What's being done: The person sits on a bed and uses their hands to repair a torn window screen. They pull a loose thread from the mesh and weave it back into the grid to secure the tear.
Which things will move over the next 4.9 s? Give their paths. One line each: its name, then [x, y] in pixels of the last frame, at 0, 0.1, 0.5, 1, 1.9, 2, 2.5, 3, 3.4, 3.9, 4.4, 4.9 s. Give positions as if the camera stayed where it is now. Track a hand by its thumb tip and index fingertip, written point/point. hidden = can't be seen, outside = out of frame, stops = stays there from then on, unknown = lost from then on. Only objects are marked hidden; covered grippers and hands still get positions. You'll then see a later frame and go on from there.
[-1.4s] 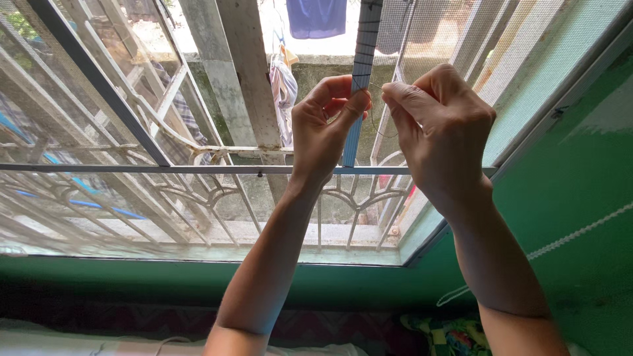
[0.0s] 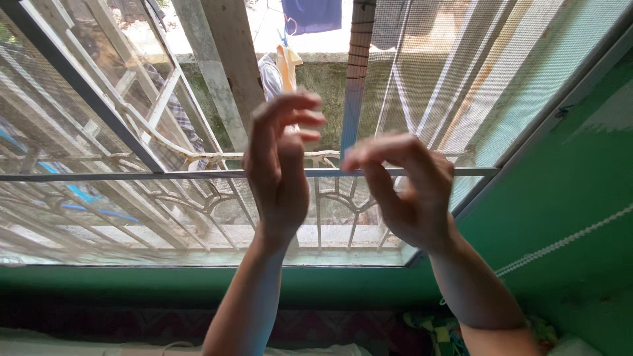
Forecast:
needle with thin black thread: [345, 153] [368, 195] [410, 171] [368, 108] [358, 96] [355, 95] [314, 139] [353, 167] [378, 142] [376, 115] [366, 125] [350, 175]
left hand: [306, 138]/[313, 106] [326, 114]/[319, 82] [358, 113]/[355, 100] [356, 109]/[356, 103] [338, 82]/[351, 88] [336, 80]/[347, 88] [287, 141]/[296, 136] [347, 114]/[353, 102] [348, 106]/[354, 100] [359, 112]/[357, 102] [359, 111]/[356, 100] [351, 157]/[358, 151]
right hand: [361, 160]/[357, 157] [393, 183]/[388, 181] [441, 150]/[435, 151] [379, 110]/[385, 104] [358, 91]/[377, 93] [359, 90]/[376, 90] [316, 145]/[320, 143] [359, 174]/[367, 177] [387, 136]/[386, 138] [380, 121]/[385, 111] [373, 130]/[374, 131] [344, 184]/[348, 187]

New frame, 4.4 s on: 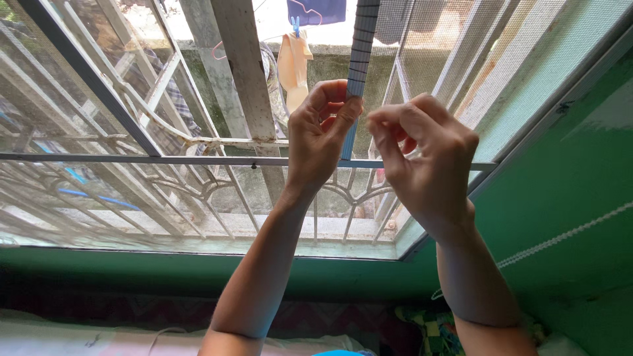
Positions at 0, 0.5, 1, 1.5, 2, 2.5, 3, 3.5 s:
needle with thin black thread: [366, 116] [348, 166] [348, 174] [349, 194] [350, 186] hidden hidden hidden
left hand: [359, 102]/[357, 91] [351, 149]/[357, 143] [339, 171]/[339, 163] [348, 197]/[352, 191] [325, 197]/[324, 173] [326, 189]/[334, 152] [228, 244]/[223, 212] outside
right hand: [372, 121]/[374, 122] [342, 176]/[347, 178] [355, 174]/[354, 166] [356, 192]/[357, 188] [354, 188]/[357, 188] [351, 214]/[362, 197] [279, 255]/[281, 224] outside

